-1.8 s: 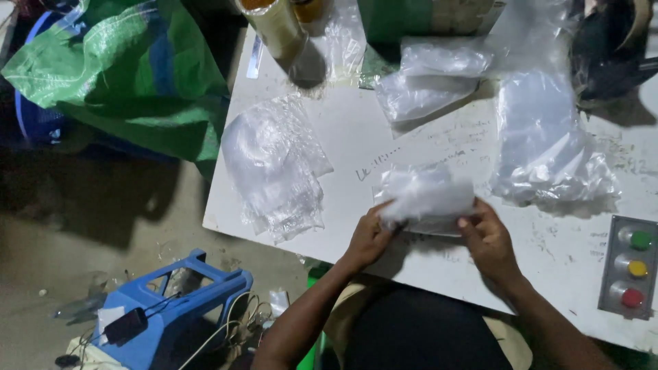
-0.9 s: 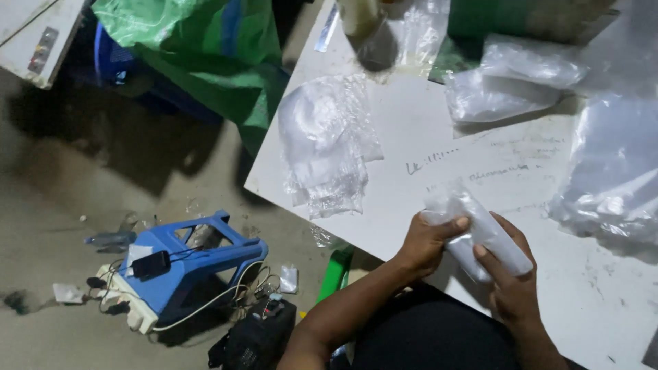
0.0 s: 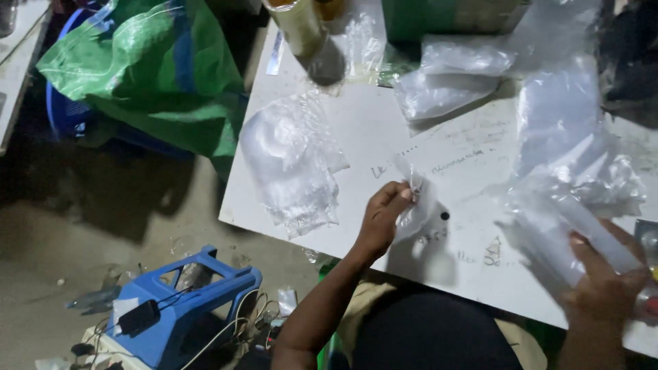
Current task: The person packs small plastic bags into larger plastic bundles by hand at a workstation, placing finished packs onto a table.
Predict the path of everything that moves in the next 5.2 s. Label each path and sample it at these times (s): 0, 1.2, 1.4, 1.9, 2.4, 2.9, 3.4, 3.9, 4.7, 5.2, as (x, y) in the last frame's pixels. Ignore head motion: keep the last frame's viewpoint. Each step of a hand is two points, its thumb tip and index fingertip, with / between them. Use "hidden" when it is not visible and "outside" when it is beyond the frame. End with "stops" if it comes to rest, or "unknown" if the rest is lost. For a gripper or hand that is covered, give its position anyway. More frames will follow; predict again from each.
stack of small clear plastic bags: (571, 234) (462, 242) (446, 235) (482, 219) (451, 201) (456, 186) (436, 184) (366, 158) (373, 158) (373, 158)
stack of small clear plastic bags: (565, 134) (565, 134) (565, 134) (565, 134) (565, 134) (565, 134) (565, 134) (565, 134) (552, 148) (514, 153)
clear plastic wrapper bag: (413, 200) (449, 183) (423, 219) (438, 196) (444, 193) (454, 180) (436, 184) hidden hidden hidden
left hand: (406, 192)/(411, 200) (409, 215)/(406, 209) (420, 216)/(413, 220) (408, 200)/(417, 192) (414, 203)/(431, 189) (464, 209)/(464, 205) (481, 236)/(476, 235) (393, 170)/(389, 143) (548, 157)/(508, 153) (515, 192)/(497, 181)
right hand: (571, 236)/(584, 228) (468, 254)/(464, 226) (459, 243)/(459, 218) (505, 231)/(496, 206) (449, 221)/(438, 195) (461, 204)/(458, 197) (452, 211)/(442, 208) (493, 158)/(500, 131) (549, 161)/(557, 151) (516, 195)/(511, 182)

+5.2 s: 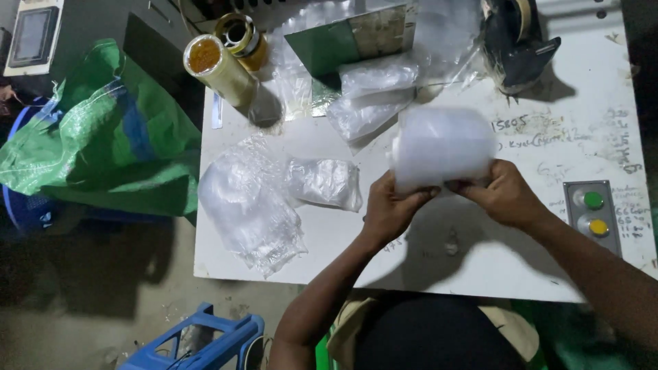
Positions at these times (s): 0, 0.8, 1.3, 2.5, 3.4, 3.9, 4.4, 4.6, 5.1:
stack of small clear plastic bags: (442, 149) (417, 203) (417, 218) (545, 207) (439, 243) (454, 218) (434, 195) (429, 192) (449, 202)
clear plastic wrapper bag: hidden hidden hidden (459, 219) (440, 196) (459, 208) (432, 190) (430, 191) hidden
left hand: (441, 186)/(427, 180) (400, 201)/(383, 179) (402, 213)/(400, 210) (414, 197)/(441, 210) (415, 230)/(408, 220) (419, 223)/(429, 197) (454, 219)/(455, 215) (457, 241)/(462, 237) (366, 206)/(357, 188)
right hand: (450, 187)/(446, 176) (414, 238)/(409, 210) (416, 230)/(426, 202) (549, 212)/(553, 198) (450, 252)/(445, 231) (458, 241)/(444, 218) (454, 214)/(451, 209) (458, 196)/(455, 205) (473, 209)/(470, 201)

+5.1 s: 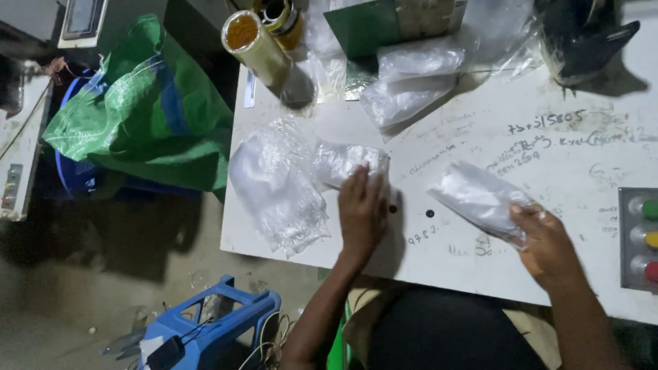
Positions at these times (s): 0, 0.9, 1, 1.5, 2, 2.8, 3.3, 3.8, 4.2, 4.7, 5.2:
stack of small clear plastic bags: (350, 166) (407, 186) (409, 186) (443, 96) (420, 76) hidden hidden hidden hidden hidden hidden
stack of small clear plastic bags: (483, 200) (408, 179) (409, 179) (440, 81) (417, 65) (401, 56) (401, 66) stops
left hand: (394, 197)/(387, 178) (407, 175)/(399, 149) (405, 174)/(394, 148) (377, 124)/(364, 133) (360, 77)/(359, 77) (394, 69)/(390, 39) (398, 81)/(394, 58) (391, 88)/(383, 64) (356, 122)/(328, 109) (363, 132)/(340, 116) outside
right hand: (510, 210)/(507, 201) (453, 178)/(467, 167) (429, 182)/(459, 167) (457, 101)/(467, 92) (436, 58)/(454, 45) (397, 75)/(392, 45) (398, 79)/(395, 61) (407, 95)/(410, 65) (551, 119)/(569, 107) (586, 67)/(599, 74) (581, 76)/(585, 83)

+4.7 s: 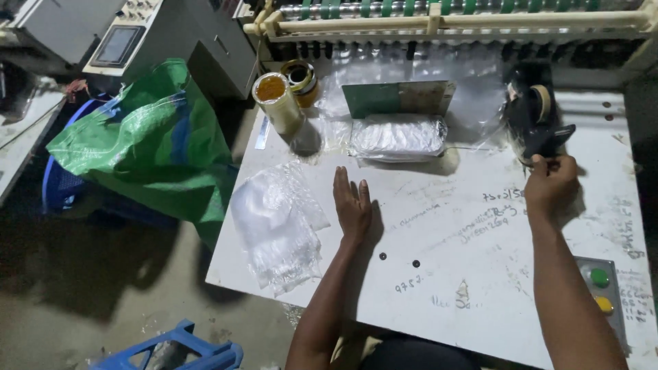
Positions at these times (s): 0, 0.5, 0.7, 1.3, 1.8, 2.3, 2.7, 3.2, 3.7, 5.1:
stack of small clear plastic bags: hidden hidden hidden (348, 90) (348, 90) (344, 85) (313, 132) (419, 270) (434, 254) (416, 268)
stack of small clear plastic bags: hidden hidden hidden (481, 103) (481, 103) (474, 104) (477, 158) (490, 178) stops
left hand: (362, 184)/(342, 168) outside (431, 304)/(452, 276) (301, 108)/(315, 129) (323, 72)/(339, 93) (355, 90)/(348, 97) (323, 150)/(314, 148) (382, 234)/(388, 240) (418, 240)/(412, 231) (364, 248)/(361, 237)
right hand: (539, 158)/(548, 165) (535, 164)/(538, 170) (528, 179)/(533, 180) (516, 136)/(510, 141) (505, 75)/(503, 82) (463, 119)/(473, 112) (474, 195)/(465, 167) (460, 258)/(448, 258) (429, 257)/(440, 226) (415, 266)/(419, 252)

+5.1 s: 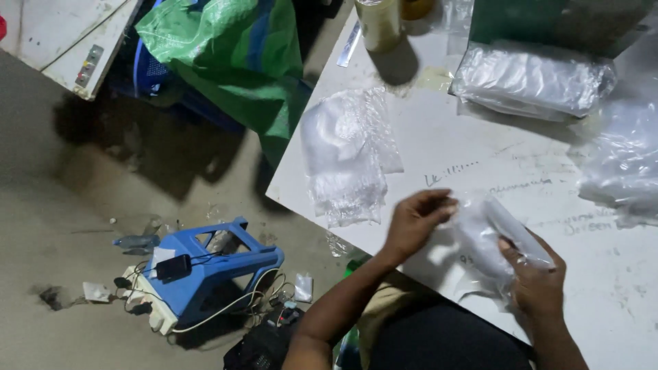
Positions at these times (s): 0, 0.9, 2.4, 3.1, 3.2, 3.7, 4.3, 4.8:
stack of small clear plastic bags: (499, 242) (615, 283) (541, 257) (514, 246) (524, 247) (514, 208) (548, 218) (457, 227)
clear plastic wrapper bag: (463, 226) (516, 236) (472, 227) (514, 244) (512, 231) (504, 191) (554, 217) hidden
left hand: (446, 206)/(445, 192) (490, 209)/(509, 231) (446, 209)/(439, 206) (493, 229)/(508, 220) (498, 233)/(519, 222) (538, 249)/(543, 250) (529, 264)/(537, 266) (474, 220)/(491, 201)
right hand: (502, 241)/(511, 226) (639, 288)/(638, 281) (547, 274)/(556, 251) (540, 270)/(521, 237) (550, 266)/(533, 237) (534, 235)/(538, 226) (563, 241)/(533, 227) (492, 226)/(472, 222)

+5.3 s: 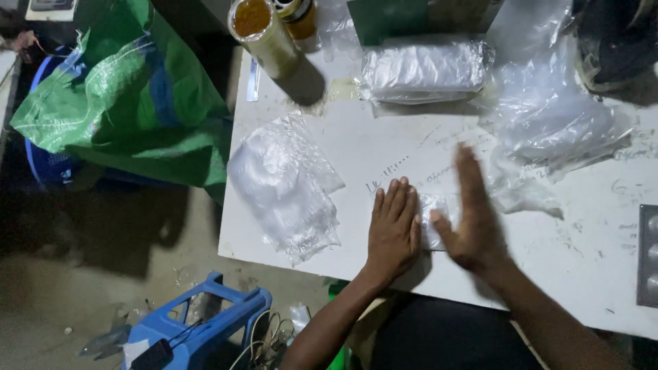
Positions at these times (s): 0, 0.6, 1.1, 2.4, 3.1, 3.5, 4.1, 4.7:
stack of small clear plastic bags: (416, 219) (417, 213) (395, 209) stops
stack of small clear plastic bags: (550, 111) (550, 111) (538, 112) (536, 116) (561, 178) (503, 194) (511, 223) (534, 210)
loose clear plastic bag: (522, 187) (522, 187) (522, 187) (503, 220) (492, 181) hidden hidden hidden
left hand: (419, 220)/(415, 189) (405, 214)/(393, 185) (481, 203)/(490, 199) (466, 228)/(482, 224) (503, 184)/(489, 174) (518, 197)/(488, 186) (523, 215)/(468, 189) (525, 196)/(526, 185)
right hand: (428, 213)/(456, 157) (456, 206)/(448, 187) (575, 142)/(577, 119) (571, 117)/(586, 107) (569, 204)/(560, 175) (536, 223)/(563, 183) (553, 215)/(542, 215) (586, 215)/(544, 194)

